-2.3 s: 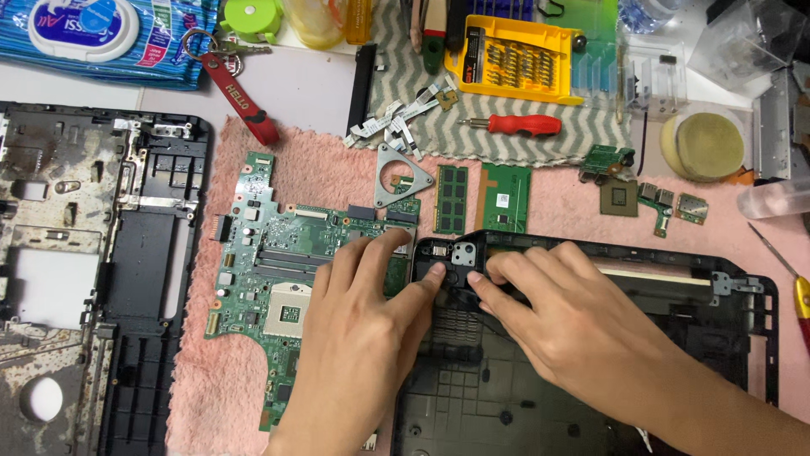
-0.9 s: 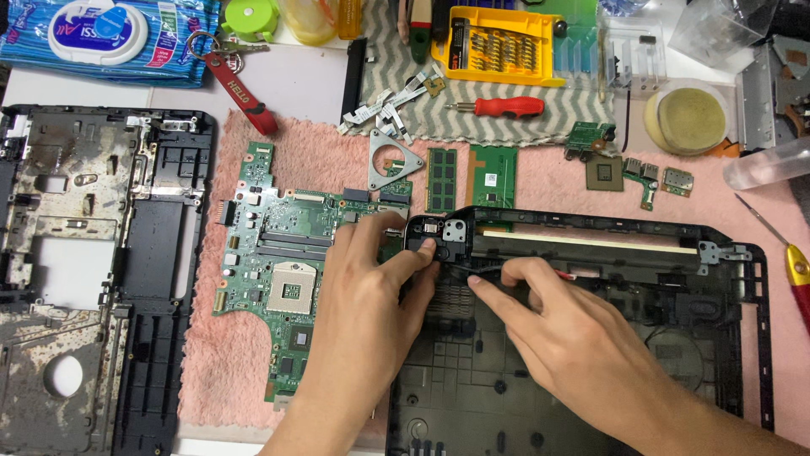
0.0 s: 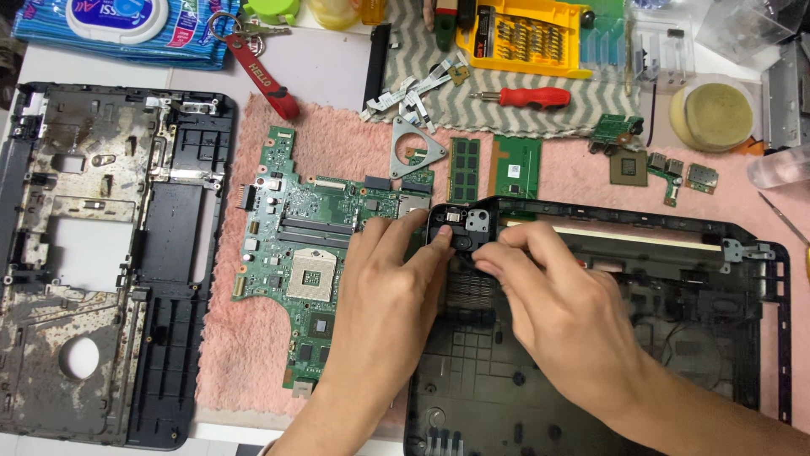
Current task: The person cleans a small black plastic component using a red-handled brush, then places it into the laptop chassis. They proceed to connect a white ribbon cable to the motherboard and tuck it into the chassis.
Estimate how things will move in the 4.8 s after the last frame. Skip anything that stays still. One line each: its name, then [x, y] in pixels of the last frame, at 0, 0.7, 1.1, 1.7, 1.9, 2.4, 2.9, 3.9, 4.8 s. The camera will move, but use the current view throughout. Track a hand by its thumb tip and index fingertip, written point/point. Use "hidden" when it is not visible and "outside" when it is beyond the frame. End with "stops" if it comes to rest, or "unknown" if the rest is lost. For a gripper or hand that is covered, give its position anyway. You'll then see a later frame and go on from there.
black cable with red wires and white connector: [471, 262] [502, 272] [519, 275] [520, 264] stops
left hand: [443, 253]/[446, 225] [453, 257]/[452, 238] [469, 252]/[458, 242] [470, 249]/[462, 235] [469, 251]/[463, 237] [470, 250]/[462, 234] [470, 248]/[465, 234] [503, 317]/[496, 306] [465, 286]/[459, 261]
right hand: [490, 268]/[484, 253] [564, 320]/[530, 310] [552, 322]/[524, 301] [560, 286]/[516, 265] [558, 285]/[513, 263] [558, 313]/[522, 280] [542, 328]/[514, 280] [544, 298]/[537, 292] [540, 294]/[536, 283]

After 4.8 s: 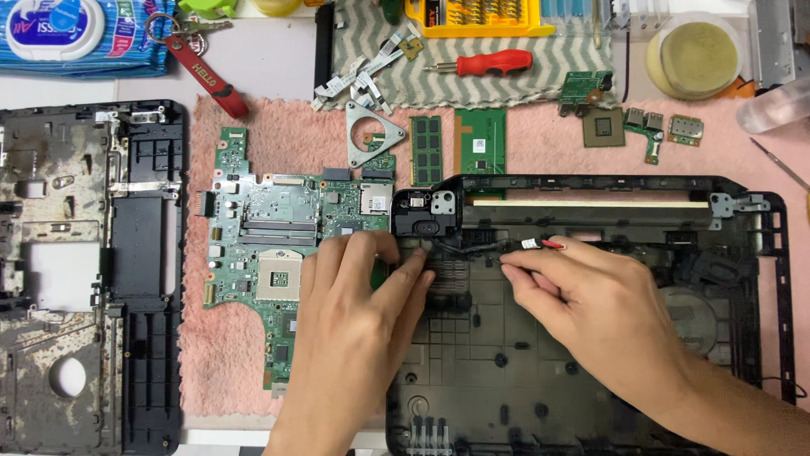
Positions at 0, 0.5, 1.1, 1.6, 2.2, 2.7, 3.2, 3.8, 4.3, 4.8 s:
left hand: [425, 274]/[418, 249] [447, 280]/[441, 242] [438, 277]/[444, 241] [438, 283]/[436, 243] [434, 289]/[428, 255] [458, 299]/[450, 251] [459, 299]/[452, 252] [457, 296]/[450, 252] [471, 305]/[472, 262] [487, 305]/[482, 262]
right hand: [512, 273]/[507, 262] [513, 266]/[513, 252] [499, 257]/[497, 253] [502, 275]/[502, 254] [504, 269]/[504, 261] [502, 256]/[501, 258] [499, 252]/[501, 254] [491, 279]/[510, 290] [503, 295]/[506, 292] [522, 280]/[517, 264]

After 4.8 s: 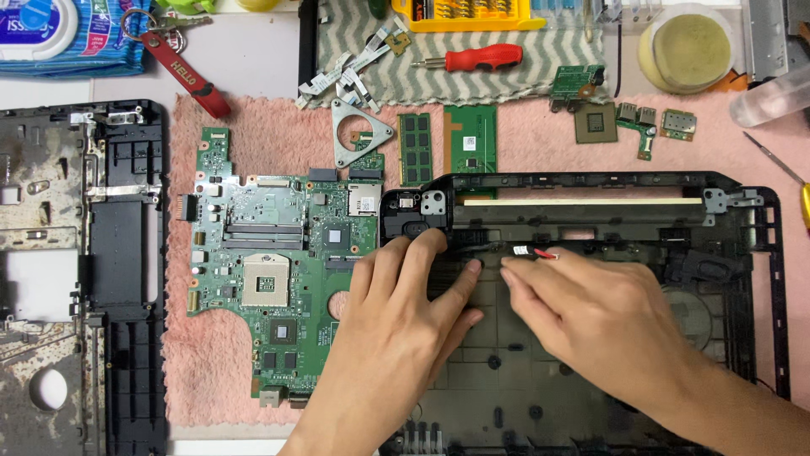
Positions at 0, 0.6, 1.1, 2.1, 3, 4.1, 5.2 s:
left hand: [478, 306]/[472, 262] [489, 307]/[478, 263] [491, 305]/[484, 255] [496, 299]/[486, 255] [495, 308]/[496, 265] [523, 300]/[512, 261] [512, 282]/[505, 249]
right hand: [514, 279]/[508, 264] [506, 260]/[516, 259] [510, 251]/[514, 254] [527, 294]/[517, 262] [593, 276]/[562, 252] [600, 278]/[545, 249] [592, 252]/[575, 230]

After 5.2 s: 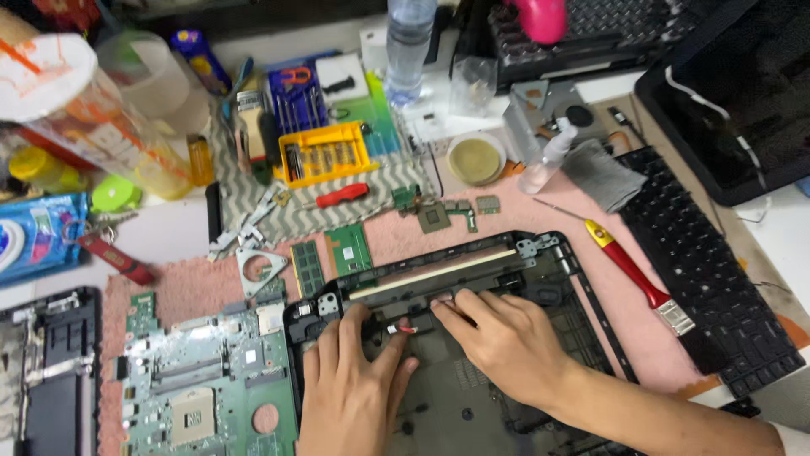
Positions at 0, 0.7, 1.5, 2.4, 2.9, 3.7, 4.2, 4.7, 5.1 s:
black cable with red wires and white connector: [385, 328] [385, 328] [382, 332] [389, 343] [391, 346] [394, 343] [397, 353] [396, 350] [410, 355]
left hand: [411, 359]/[400, 333] [415, 364]/[405, 329] [412, 365]/[403, 332] [418, 360]/[402, 346] [421, 356]/[406, 337] [435, 357]/[419, 320] [439, 361]/[422, 321] [445, 359]/[425, 319] [453, 354]/[434, 310]
right hand: [456, 316]/[437, 304] [476, 340]/[459, 318] [559, 322]/[533, 280] [434, 318]/[431, 312] [431, 310]/[438, 320] [440, 322]/[444, 331] [441, 317]/[443, 317] [447, 323]/[439, 314] [473, 331]/[453, 319]

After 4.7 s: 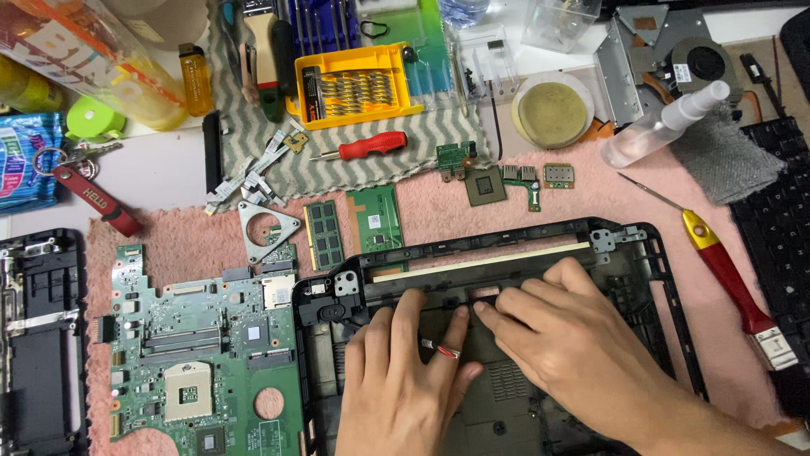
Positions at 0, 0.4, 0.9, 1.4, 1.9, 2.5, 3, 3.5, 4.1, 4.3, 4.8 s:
black cable with red wires and white connector: [424, 342] [439, 350] [442, 349] [441, 351] [444, 342] [451, 345] [451, 345] [422, 336] [389, 327] stops
left hand: [484, 364]/[463, 309] [492, 356]/[476, 300] [495, 349]/[476, 301] [492, 361]/[468, 333] [486, 346]/[477, 308] [497, 344]/[492, 301] [494, 349]/[492, 301] [474, 398]/[473, 390] [366, 398]/[350, 351] [371, 405]/[356, 345] [377, 392]/[357, 341]
right hand: [491, 320]/[482, 307] [521, 331]/[499, 314] [539, 300]/[527, 302] [545, 301]/[531, 301] [544, 311]/[525, 304] [541, 312]/[540, 302] [551, 358]/[551, 312] [537, 349]/[538, 323] [414, 353]/[397, 333] [415, 350]/[395, 331] [398, 329]/[387, 319]

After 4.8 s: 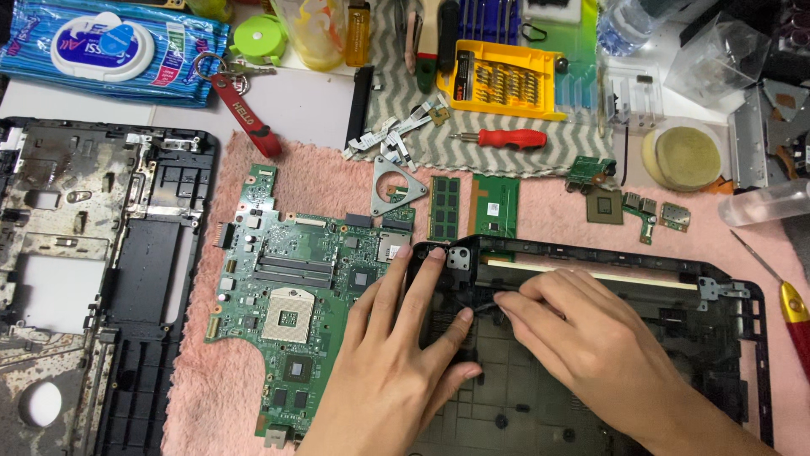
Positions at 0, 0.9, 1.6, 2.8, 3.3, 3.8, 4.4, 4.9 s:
black cable with red wires and white connector: [486, 307] [482, 313] [500, 320] [481, 313] [476, 306] [480, 308] [496, 307] [488, 310]
left hand: [481, 366]/[468, 314] [474, 361]/[471, 312] [467, 354]/[466, 313] [469, 359]/[468, 312] [472, 364]/[467, 311] [472, 361]/[468, 312] [481, 365]/[481, 310] [483, 359]/[482, 308]
right hand: [511, 313]/[504, 300] [494, 323]/[495, 314] [490, 318]/[505, 321] [500, 326]/[495, 315] [510, 323]/[485, 302] [514, 327]/[484, 304] [524, 321]/[512, 310] [512, 337]/[496, 315]

